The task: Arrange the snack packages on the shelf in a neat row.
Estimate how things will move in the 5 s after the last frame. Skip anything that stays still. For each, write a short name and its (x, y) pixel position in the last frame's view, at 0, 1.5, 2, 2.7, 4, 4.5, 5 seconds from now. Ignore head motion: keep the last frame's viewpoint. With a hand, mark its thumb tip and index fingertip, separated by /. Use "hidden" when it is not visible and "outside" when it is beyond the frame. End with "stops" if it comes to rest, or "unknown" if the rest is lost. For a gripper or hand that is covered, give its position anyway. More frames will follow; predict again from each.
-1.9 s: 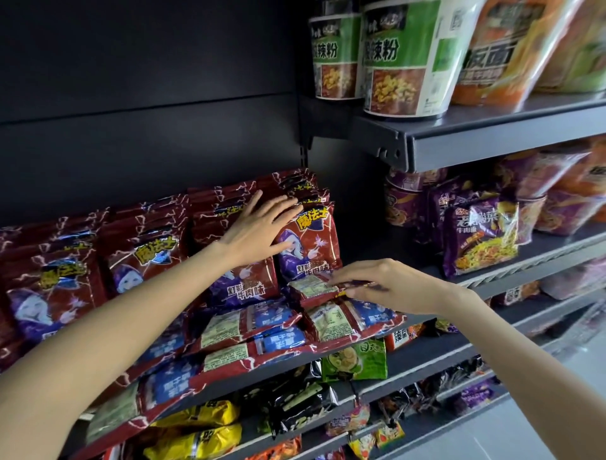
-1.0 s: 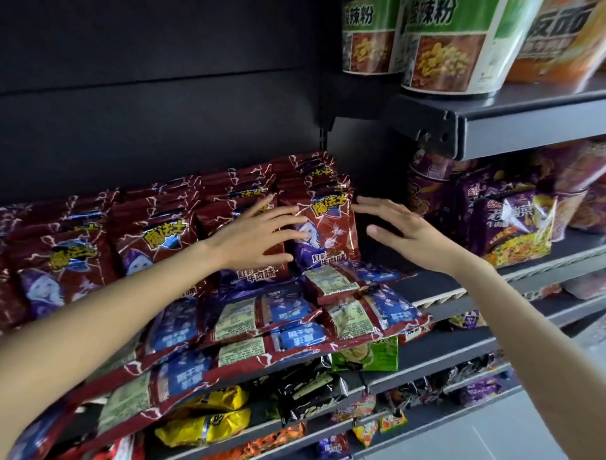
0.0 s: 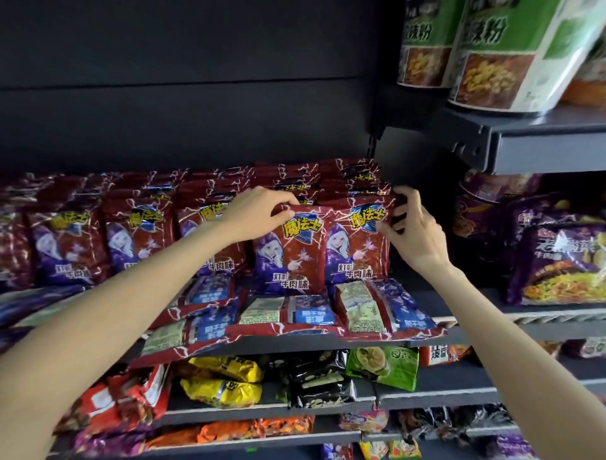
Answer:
maroon noodle snack packet: (357, 242) (361, 240) (365, 230) (365, 230) (365, 230) hidden hidden
maroon noodle snack packet: (292, 251) (290, 247) (294, 239) stops
maroon noodle snack packet: (199, 294) (199, 294) (166, 296) (189, 264) (210, 252) (219, 241) (219, 241)
maroon noodle snack packet: hidden hidden (93, 303) (141, 254) (154, 258) (161, 245) (161, 245)
maroon noodle snack packet: hidden hidden hidden (23, 307) (23, 307) outside outside
left hand: (296, 211)/(301, 202) (294, 267)/(316, 231) (104, 321)/(128, 290) (132, 223)/(135, 225) (139, 284)/(158, 220) outside outside
right hand: (376, 222)/(397, 190) (350, 253)/(336, 219) (197, 303)/(183, 279) (193, 258)/(184, 228) (182, 256)/(175, 215) outside outside

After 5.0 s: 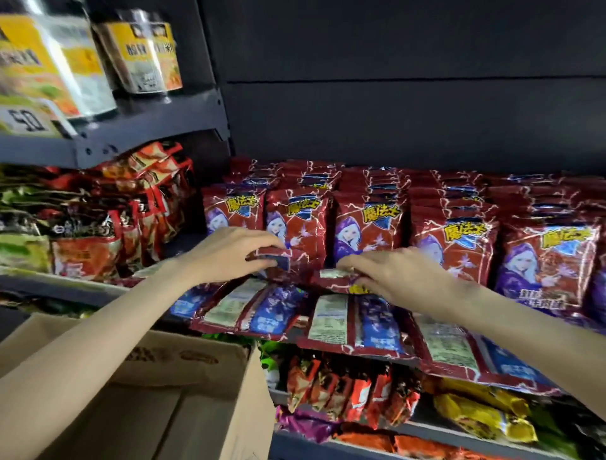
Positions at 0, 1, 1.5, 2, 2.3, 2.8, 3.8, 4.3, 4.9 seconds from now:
maroon noodle snack packet: (346, 280) (364, 245) (351, 242) stops
maroon noodle snack packet: (279, 264) (297, 238) (264, 240) (264, 240) (264, 240) (264, 240) (264, 240) (264, 240) hidden
maroon noodle snack packet: (156, 271) (156, 271) (156, 271) (202, 270) (220, 244) (231, 232) (213, 215) hidden hidden
maroon noodle snack packet: (185, 300) (185, 300) (185, 300) (185, 300) (185, 300) (188, 291) (213, 253) (221, 250) (226, 250)
maroon noodle snack packet: (251, 308) (251, 308) (251, 308) (251, 308) (251, 308) (251, 308) (251, 308) (277, 264) (288, 263)
left hand: (279, 261)/(286, 242) (300, 282)/(319, 211) (295, 247)/(307, 206) (174, 284)/(188, 260) (203, 239)/(209, 224) (151, 285)/(168, 271) (196, 233)/(198, 216) (219, 234)/(198, 200) (228, 243)/(201, 205)
right hand: (351, 282)/(336, 260) (356, 280)/(348, 217) (342, 252)/(332, 219) (205, 309)/(202, 283) (213, 243)/(213, 219) (244, 208)/(226, 190) (232, 240)/(238, 237) (284, 243)/(283, 228) (278, 275)/(267, 230)

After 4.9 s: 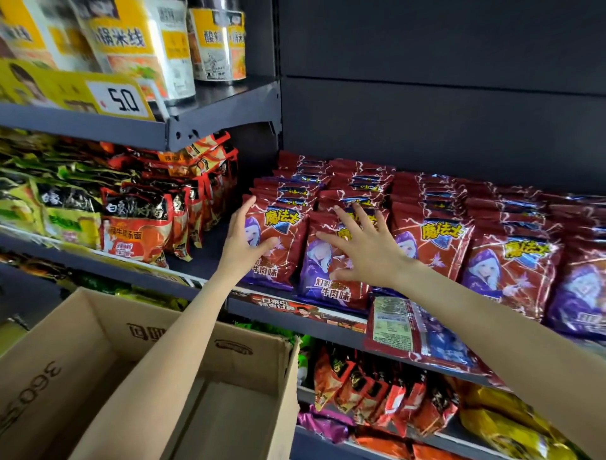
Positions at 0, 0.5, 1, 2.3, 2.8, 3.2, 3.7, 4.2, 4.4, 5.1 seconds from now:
maroon noodle snack packet: (336, 263) (341, 259) (339, 258) (342, 258) (342, 258) (342, 258) (342, 258) (348, 258) stops
maroon noodle snack packet: (421, 332) (421, 332) (421, 332) (438, 278) (429, 270) (421, 266) (435, 268) stops
maroon noodle snack packet: (516, 357) (516, 357) (516, 357) (536, 299) (527, 287) (518, 281) (534, 286) (534, 295) (529, 295) (535, 293)
left hand: (277, 237)/(254, 197) (290, 263)/(259, 198) (292, 260)/(262, 194) (438, 253)/(443, 212) (426, 317)/(442, 249) (419, 313)/(428, 244) (394, 284)/(397, 234) (346, 286)/(316, 217) (346, 283)/(317, 217) (343, 289)/(321, 215)
right hand: (328, 274)/(318, 227) (344, 288)/(317, 222) (338, 279)/(322, 217) (508, 291)/(548, 247) (471, 295)/(534, 254) (461, 293)/(518, 247) (469, 299)/(520, 256) (420, 303)/(446, 249) (432, 311)/(449, 251) (462, 302)/(493, 254)

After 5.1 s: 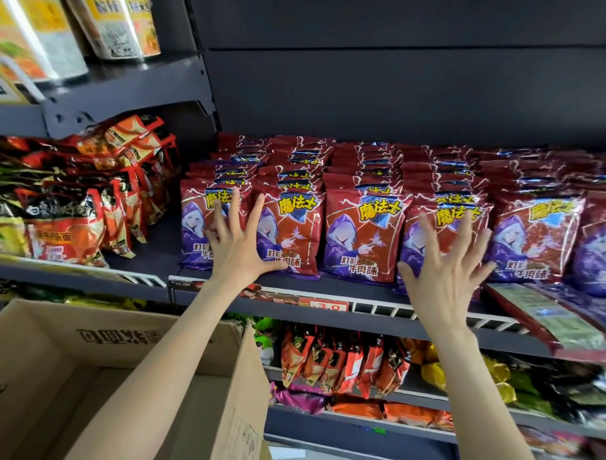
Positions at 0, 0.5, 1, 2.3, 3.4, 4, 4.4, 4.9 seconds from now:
maroon noodle snack packet: (287, 230) (288, 230) (288, 230) (362, 250) hidden hidden hidden hidden
maroon noodle snack packet: (365, 234) (363, 234) (364, 236) (317, 233) (317, 233) (317, 233) hidden hidden
maroon noodle snack packet: (559, 318) (559, 318) (559, 318) (549, 271) (516, 251) (533, 255) stops
left hand: (290, 267)/(257, 194) (289, 268)/(260, 195) (289, 268)/(260, 196) (591, 270)/outside (512, 292)/(548, 255) (576, 274)/(584, 251) outside outside
right hand: (401, 265)/(424, 215) (363, 287)/(354, 213) (351, 282)/(352, 216) outside (588, 283)/outside outside outside outside

